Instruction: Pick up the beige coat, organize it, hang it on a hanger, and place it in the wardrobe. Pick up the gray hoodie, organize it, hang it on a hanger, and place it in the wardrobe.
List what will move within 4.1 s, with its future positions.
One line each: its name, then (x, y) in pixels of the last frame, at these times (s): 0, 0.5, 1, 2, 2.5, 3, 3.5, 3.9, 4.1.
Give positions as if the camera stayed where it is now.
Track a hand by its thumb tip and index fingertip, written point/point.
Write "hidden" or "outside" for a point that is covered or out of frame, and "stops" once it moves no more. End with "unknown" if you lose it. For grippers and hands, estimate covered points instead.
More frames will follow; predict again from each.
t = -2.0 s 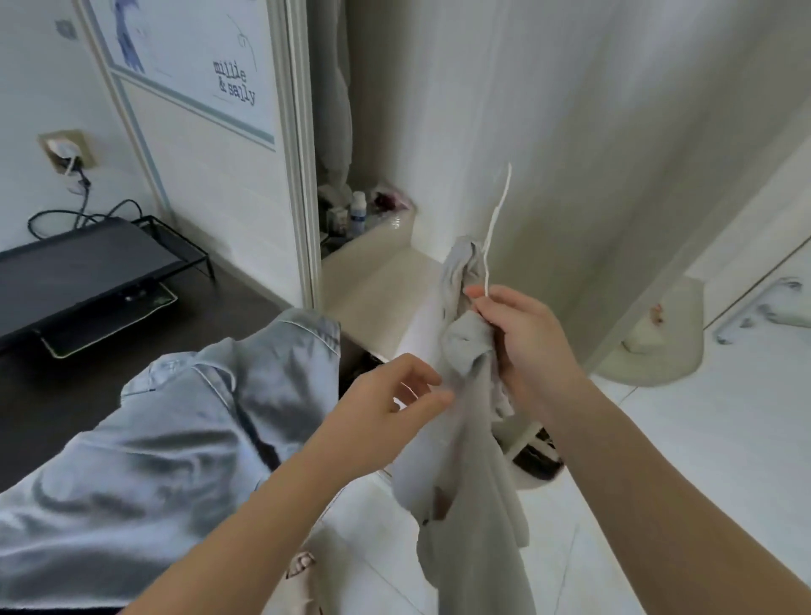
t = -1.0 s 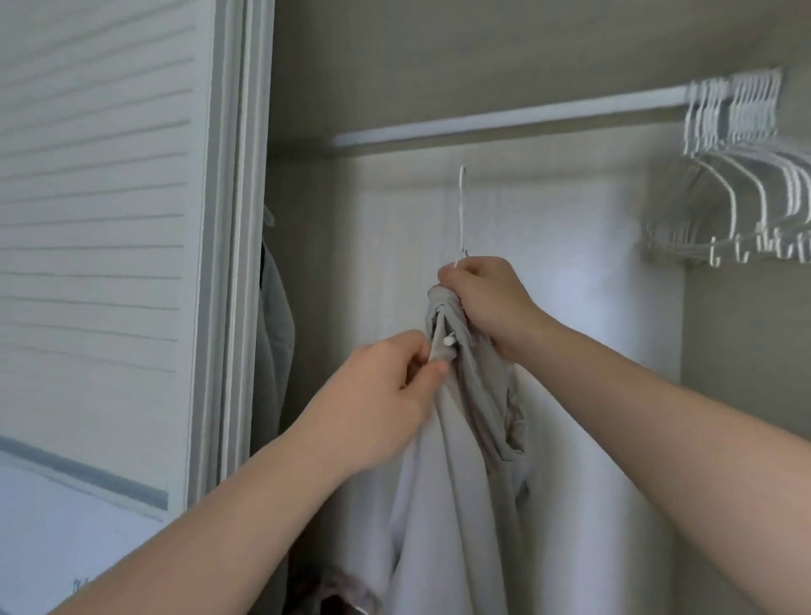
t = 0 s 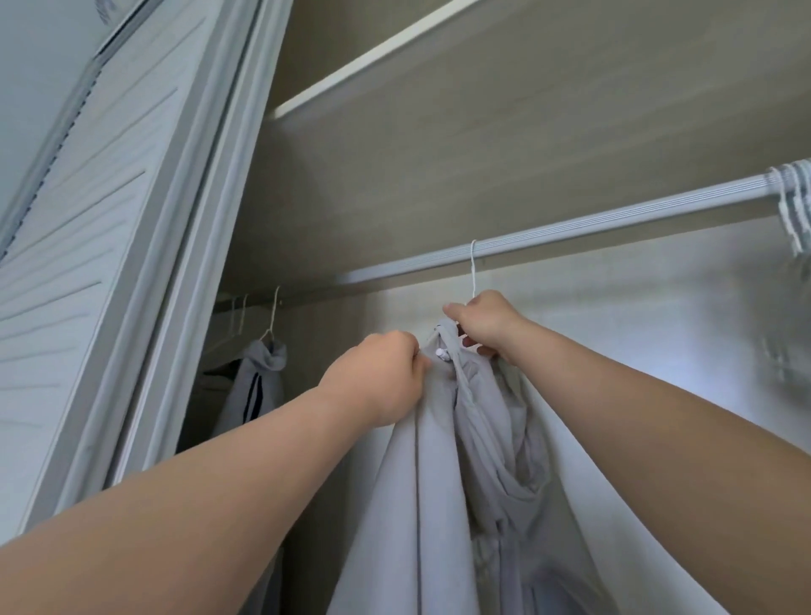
beige coat: (456, 507) (463, 531) (401, 567) (253, 565) outside hidden hidden hidden hidden
white wire hanger: (474, 289) (477, 300) (400, 309) (294, 340) (255, 339) hidden hidden hidden hidden
left hand: (422, 353)/(405, 374) (396, 468)/(380, 441) (308, 482)/(319, 457) (212, 508)/(235, 469) outside/(17, 602) unknown
right hand: (446, 307)/(461, 322) (380, 345)/(424, 372) (360, 349)/(371, 369) (290, 376)/(288, 381) (110, 573)/(149, 431) unknown

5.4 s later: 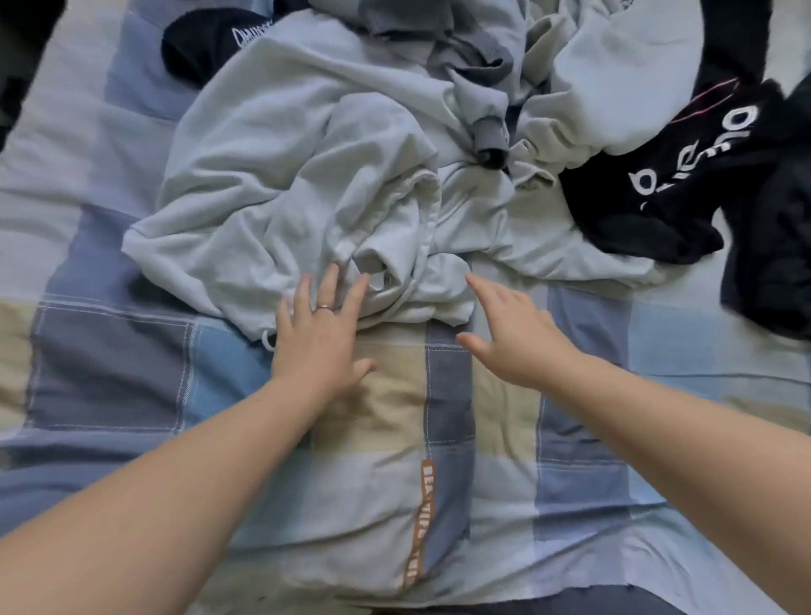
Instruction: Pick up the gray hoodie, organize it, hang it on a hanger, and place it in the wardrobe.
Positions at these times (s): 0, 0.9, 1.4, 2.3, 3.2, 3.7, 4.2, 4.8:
gray hoodie with blue lettering: (323, 197) (364, 263) (554, 422) (606, 444) (543, 396) (762, 558) hidden hidden
left hand: (379, 356)/(358, 268) (398, 381)/(404, 380) (658, 599)/(650, 591) (541, 401)/(507, 358) (453, 265)/(440, 280) (646, 460)/(595, 404) unknown
right hand: (458, 330)/(468, 270) (494, 396)/(501, 409) (776, 572)/(773, 584) (668, 417)/(665, 370) (523, 272)/(533, 276) (804, 433)/outside unknown

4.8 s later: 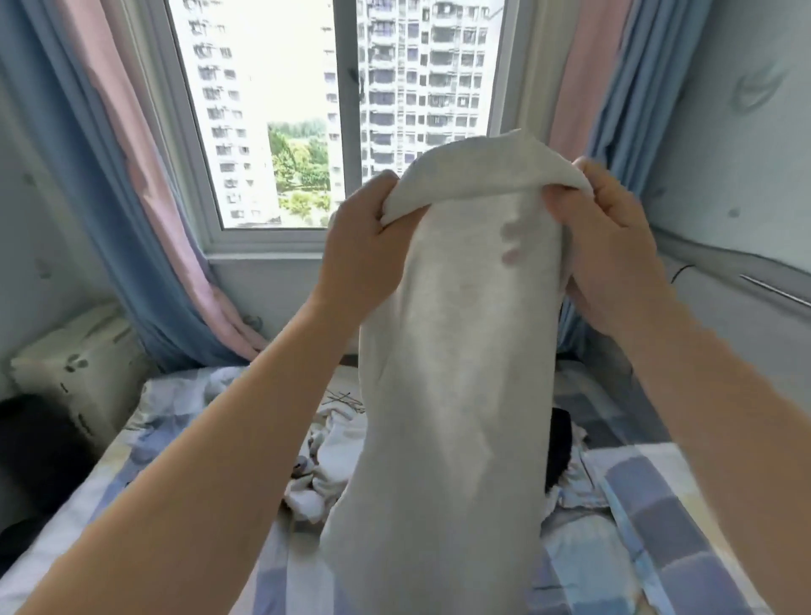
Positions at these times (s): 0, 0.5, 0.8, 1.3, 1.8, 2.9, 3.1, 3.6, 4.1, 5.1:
gray hoodie with blue lettering: (456, 406) (504, 385) (513, 443) (498, 505) (486, 502) (567, 571) (531, 583) (467, 614) outside outside
left hand: (422, 197)/(392, 227) (450, 321)/(445, 330) (453, 323)/(451, 342) (516, 310)/(524, 329) (491, 312)/(499, 323) (493, 470)/(484, 484) (493, 448)/(482, 466) (460, 407)/(485, 420) (449, 434)/(422, 413) (478, 482)/(488, 505)
right hand: (541, 184)/(575, 213) (621, 77)/(640, 109) (580, 252)/(583, 279) (512, 422)/(517, 412) (517, 488)/(533, 526) (594, 375)/(594, 422) (598, 396)/(593, 422) (463, 577)/(481, 503) (503, 545)/(519, 576) (528, 533)/(542, 489)

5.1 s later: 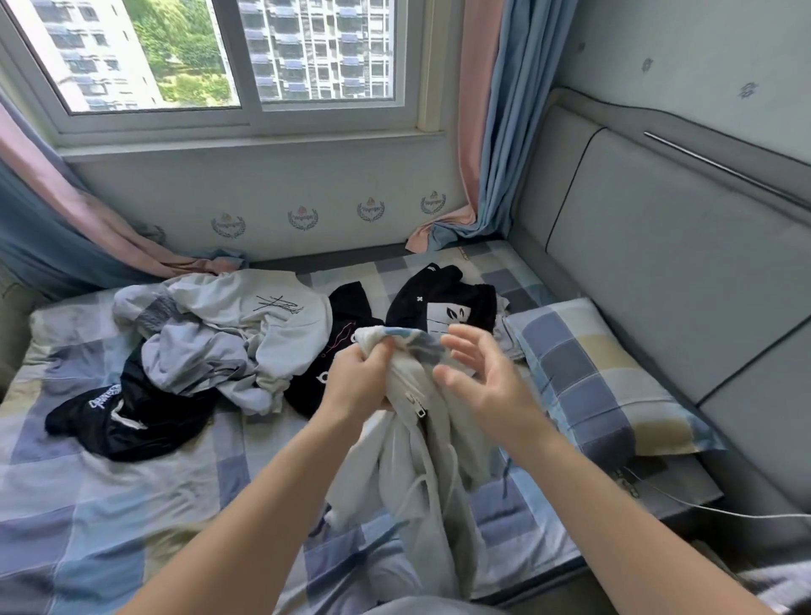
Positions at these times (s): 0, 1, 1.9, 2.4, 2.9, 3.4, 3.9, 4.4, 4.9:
gray hoodie with blue lettering: (412, 457) (430, 483) (413, 490) (420, 495) (431, 503) (428, 501) (419, 498) (364, 488) outside
left hand: (389, 338)/(401, 356) (402, 474)/(401, 506) (386, 346)/(408, 365) (407, 365)/(409, 384) (354, 440)/(351, 430) (355, 403)/(367, 393) (327, 370)/(331, 349) (353, 431)/(335, 486) (303, 535)/(327, 528)
right hand: (432, 368)/(445, 331) (502, 348)/(485, 341) (472, 370)/(485, 395) (455, 422)/(450, 421) (489, 426)/(486, 413) (478, 432)/(484, 416) (471, 437)/(480, 424) (414, 476)/(423, 453) outside

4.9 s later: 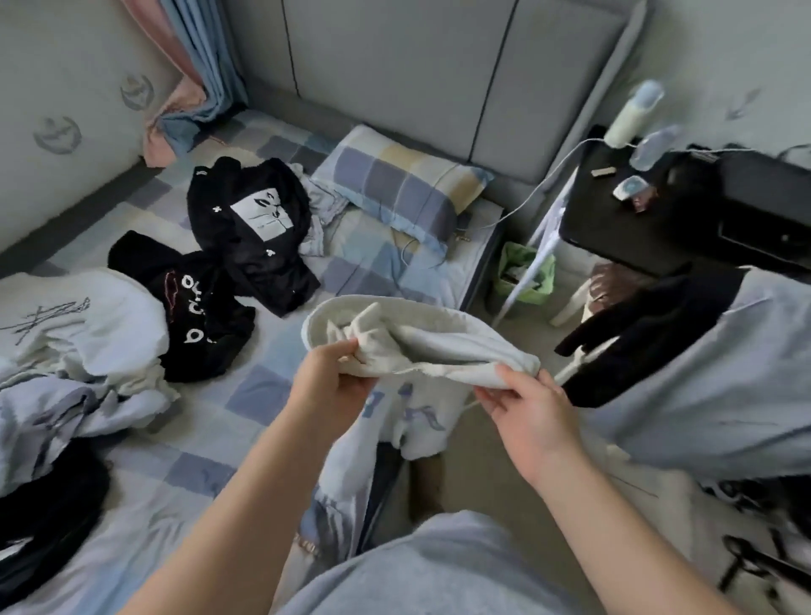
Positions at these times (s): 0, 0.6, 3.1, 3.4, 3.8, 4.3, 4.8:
gray hoodie with blue lettering: (399, 387) (674, 514) hidden hidden hidden hidden hidden
left hand: (363, 343)/(370, 332) (741, 422)/(718, 413) unknown
right hand: (495, 370)/(492, 350) outside/(787, 518) unknown

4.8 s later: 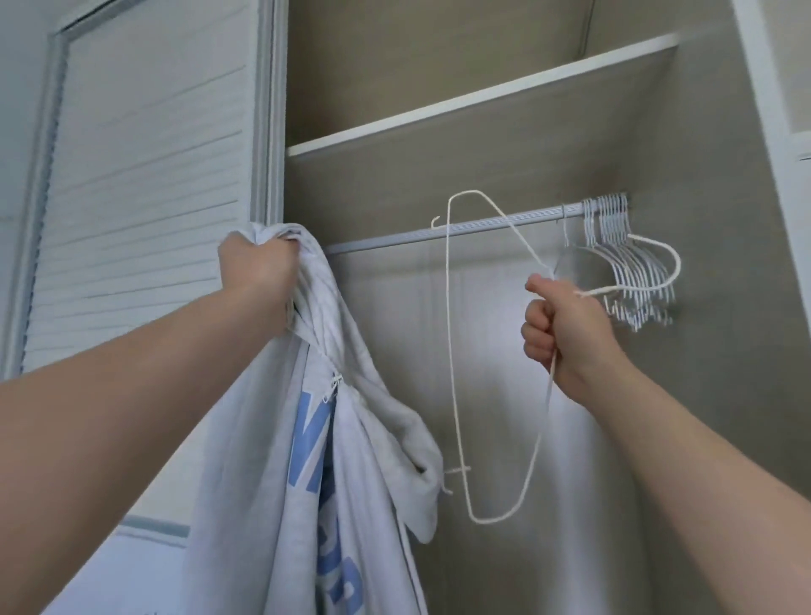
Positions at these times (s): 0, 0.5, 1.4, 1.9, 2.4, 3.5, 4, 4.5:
gray hoodie with blue lettering: (310, 457) outside hidden hidden hidden hidden hidden hidden
white wire hanger: (507, 330) (394, 328) hidden hidden hidden hidden hidden hidden
left hand: (284, 238)/(270, 242) outside unknown
right hand: (529, 285)/(538, 296) (416, 149)/(371, 183) unknown

